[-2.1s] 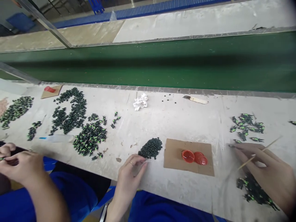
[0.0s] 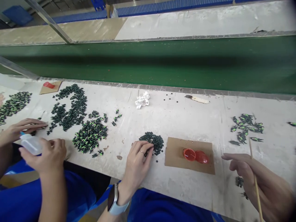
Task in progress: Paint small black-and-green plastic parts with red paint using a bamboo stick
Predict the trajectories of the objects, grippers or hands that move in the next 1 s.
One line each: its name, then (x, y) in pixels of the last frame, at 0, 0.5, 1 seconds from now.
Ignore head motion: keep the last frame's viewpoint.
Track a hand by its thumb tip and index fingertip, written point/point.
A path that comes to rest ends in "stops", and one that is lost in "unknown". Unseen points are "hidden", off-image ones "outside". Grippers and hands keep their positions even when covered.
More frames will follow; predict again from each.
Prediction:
thin bamboo stick: (256, 182) (253, 179) (250, 176)
left hand: (150, 149)/(154, 147) (153, 161)/(158, 162) (150, 161)/(157, 168)

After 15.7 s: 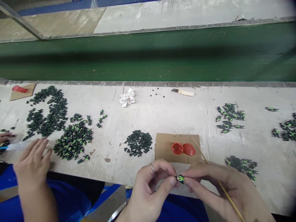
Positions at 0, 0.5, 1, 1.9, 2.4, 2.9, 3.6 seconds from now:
thin bamboo stick: (219, 183) hidden hidden (210, 158) (227, 168) (214, 180) (214, 183)
black-and-green plastic part: (181, 179) (203, 155) (221, 135) stops
tiny black plastic piece: hidden hidden hidden hidden (161, 165) (168, 170) (167, 171)
left hand: (176, 175)/(176, 181) (133, 155)/(136, 155) (134, 156)/(138, 158) (138, 154)/(141, 158) (161, 165)/(161, 168) (168, 168)/(167, 168) (169, 168)/(167, 169)

